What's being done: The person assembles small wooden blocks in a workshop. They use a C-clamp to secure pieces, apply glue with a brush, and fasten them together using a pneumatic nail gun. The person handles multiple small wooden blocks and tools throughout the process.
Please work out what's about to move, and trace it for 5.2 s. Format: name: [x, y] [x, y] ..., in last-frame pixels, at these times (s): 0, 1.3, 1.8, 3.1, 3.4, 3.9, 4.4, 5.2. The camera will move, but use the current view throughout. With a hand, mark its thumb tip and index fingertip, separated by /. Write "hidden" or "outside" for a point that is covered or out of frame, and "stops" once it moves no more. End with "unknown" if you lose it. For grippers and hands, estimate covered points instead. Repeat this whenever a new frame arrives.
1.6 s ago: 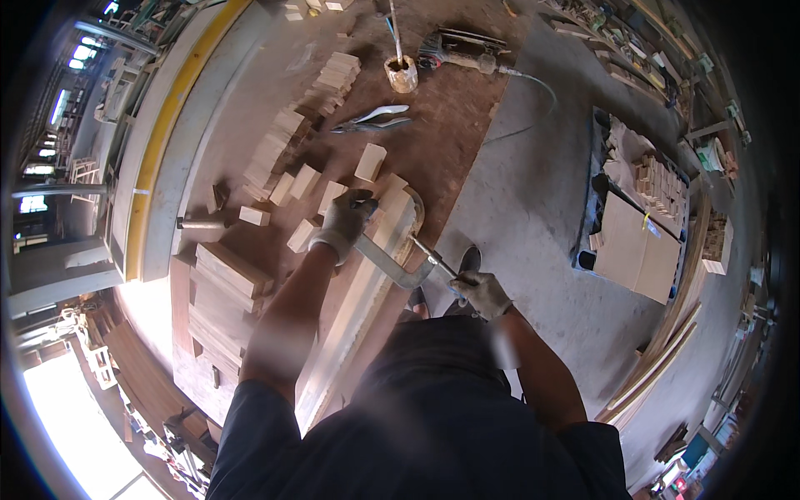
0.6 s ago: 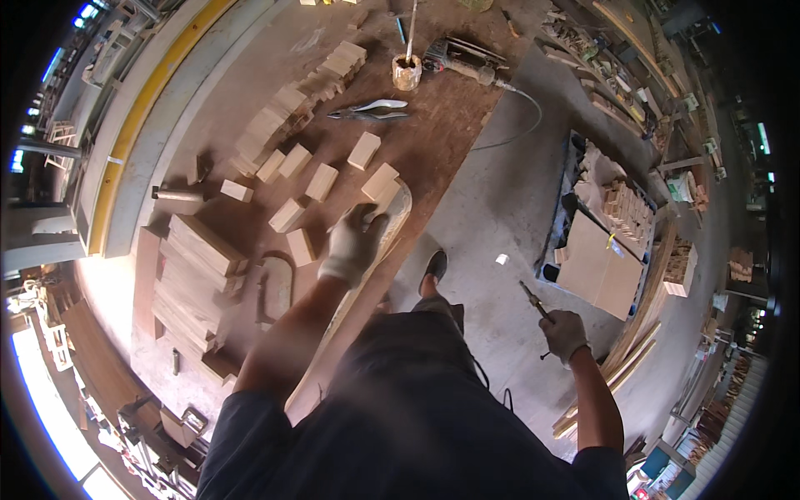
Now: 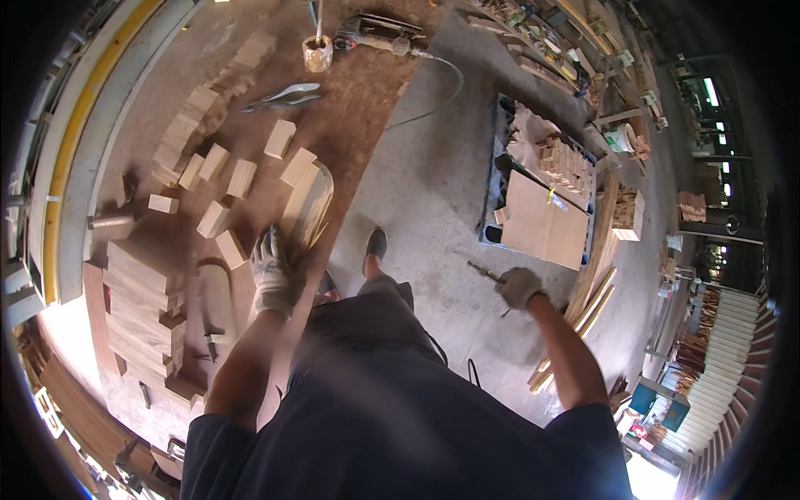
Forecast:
metal C-clamp: [490, 276] [401, 252] [399, 229] [380, 210] [378, 211] [372, 215] [357, 216] [370, 208]
left hand: [305, 256]/[273, 226] [392, 232]/[402, 229] [405, 214]/[407, 208] [375, 193]/[388, 178] [375, 198]/[387, 184] [371, 203]/[380, 190] [353, 197]/[363, 191] [363, 204]/[376, 192]
right hand: [499, 286]/[505, 287] [477, 278]/[469, 280] [468, 267]/[469, 256] [521, 253]/[458, 261] [491, 277]/[451, 277] [469, 282]/[459, 272] [471, 262]/[451, 255] [484, 284]/[454, 291]

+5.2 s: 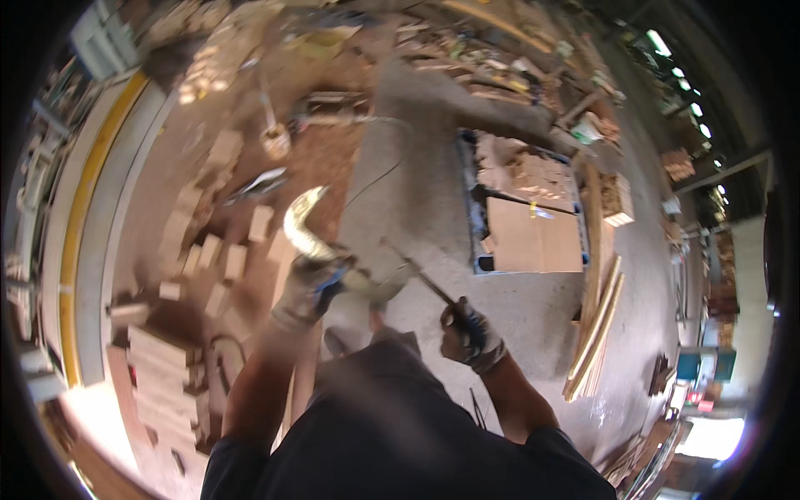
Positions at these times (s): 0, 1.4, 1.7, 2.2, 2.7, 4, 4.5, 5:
metal C-clamp: [340, 269] [335, 272] [335, 274] [333, 275] [331, 272] [320, 278] [330, 280] [326, 282]
left hand: [331, 267]/[342, 254] [328, 266]/[335, 251] [325, 269]/[334, 252] [325, 268]/[332, 254] [325, 265]/[329, 250] [322, 275]/[325, 259] [331, 276]/[335, 264] [324, 273]/[328, 264]
right hand: [461, 310]/[436, 323] [456, 299]/[445, 308] [471, 295]/[448, 311] [448, 300]/[436, 294] [445, 315]/[451, 280] [382, 261]/[386, 246] [386, 264]/[395, 257] [432, 240]/[445, 241]

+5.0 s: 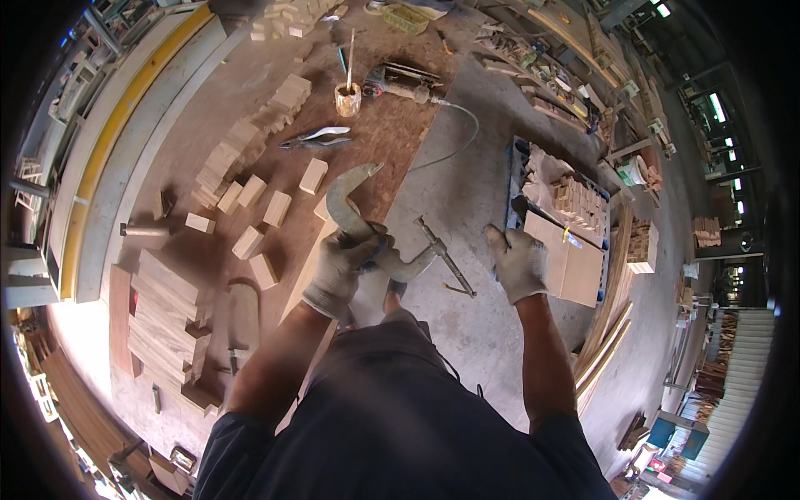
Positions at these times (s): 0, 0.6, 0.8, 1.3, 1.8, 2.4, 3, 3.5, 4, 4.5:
metal C-clamp: [378, 249] [373, 253] [368, 249] [370, 244] [364, 245] [360, 252] [356, 245] [356, 249] [344, 246] [340, 242]
left hand: [379, 240]/[383, 231] [374, 244]/[378, 232] [365, 235]/[371, 225] [368, 232]/[373, 225] [355, 230]/[359, 223] [352, 236]/[359, 231] [357, 233]/[362, 227] [350, 234]/[358, 235] [338, 239]/[342, 232] [337, 235]/[341, 224]
right hand: [486, 236]/[497, 241] [466, 244]/[461, 244] [489, 268]/[474, 258] [496, 275]/[491, 266] [488, 274]/[483, 259] [463, 278]/[471, 258] [463, 276]/[466, 258] [466, 271]/[439, 281] [442, 277]/[446, 268] [463, 270]/[439, 272]

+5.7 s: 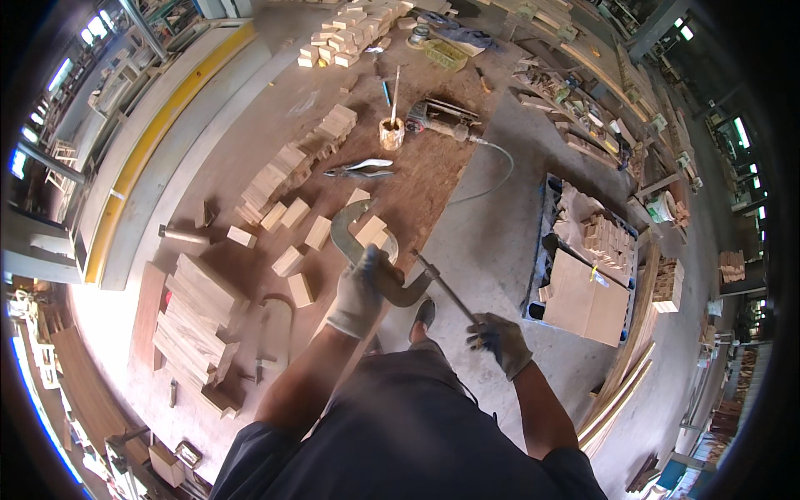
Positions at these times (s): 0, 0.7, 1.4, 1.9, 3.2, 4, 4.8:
metal C-clamp: [378, 271] [354, 282] [364, 283] [364, 277] [348, 286] stops
left hand: [373, 250]/[386, 255] [355, 265]/[361, 273] [357, 257]/[371, 267] [352, 245]/[364, 257] [334, 248]/[351, 265] [340, 249]/[356, 263] [340, 251]/[355, 267]
right hand: [488, 314]/[472, 317] [440, 319]/[426, 323] [450, 306]/[439, 314] [452, 309]/[438, 311] [446, 325]/[439, 321] [451, 321]/[456, 298] [440, 324]/[442, 309]

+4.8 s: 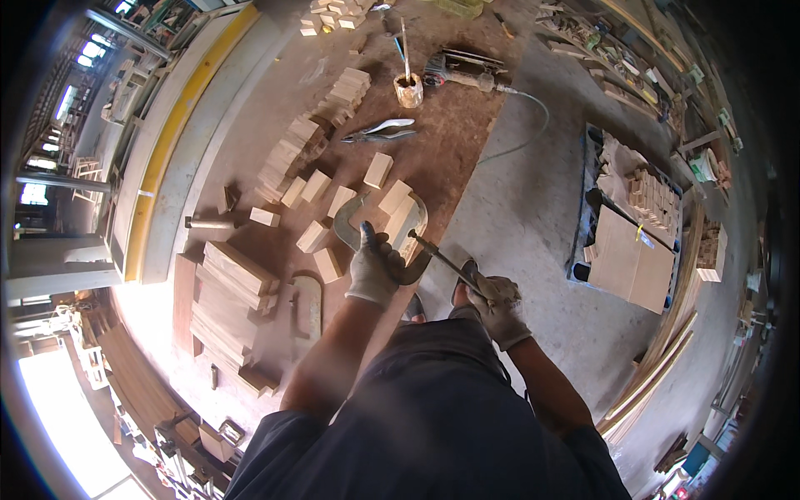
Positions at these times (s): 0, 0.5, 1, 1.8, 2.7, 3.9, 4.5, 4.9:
metal C-clamp: [381, 260] [380, 255] [394, 253] [395, 248] [385, 258] [390, 251] stops
left hand: [363, 222]/[382, 237] [365, 217]/[384, 234] [384, 223]/[399, 233] [386, 227]/[397, 231] [375, 236]/[389, 237] [384, 231]/[391, 231] stops
right hand: [475, 294]/[477, 278] [489, 289]/[474, 292] [480, 284]/[478, 269] [482, 286]/[480, 271] [475, 294]/[474, 289] [484, 285]/[472, 294] [486, 275]/[477, 279] [485, 287]/[488, 282]

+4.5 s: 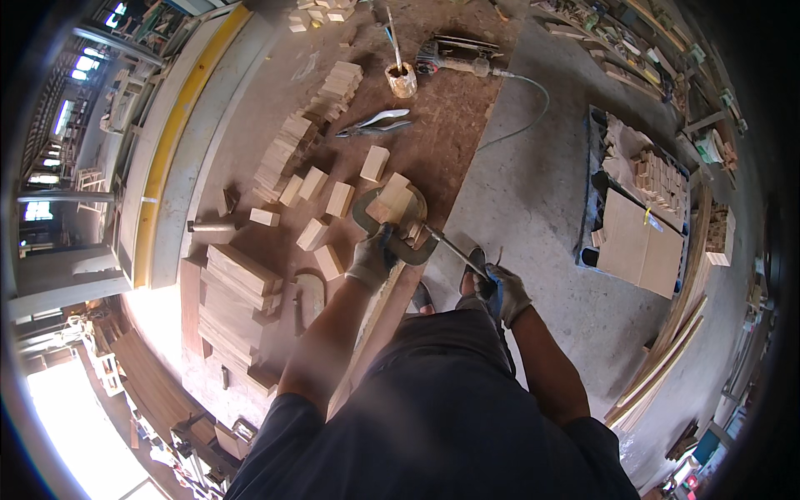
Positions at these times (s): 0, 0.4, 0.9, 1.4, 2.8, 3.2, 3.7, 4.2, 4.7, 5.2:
small wooden block: [329, 261] [329, 261] [329, 261] [329, 261] [329, 261] [344, 234] [361, 204] stops
left hand: [385, 223]/[393, 222] [388, 223]/[393, 223] [389, 222]/[394, 220] [387, 223]/[393, 222] [384, 235]/[387, 245] [369, 227]/[368, 235] [360, 215]/[359, 207] stops
right hand: [489, 265]/[480, 269] [488, 278]/[490, 273] [495, 259]/[479, 275] [488, 281]/[489, 270] [477, 273]/[480, 278] [478, 274]/[482, 276] [479, 278]/[483, 277] [479, 279]/[483, 277] [480, 274]/[482, 278] [484, 274]/[481, 273]

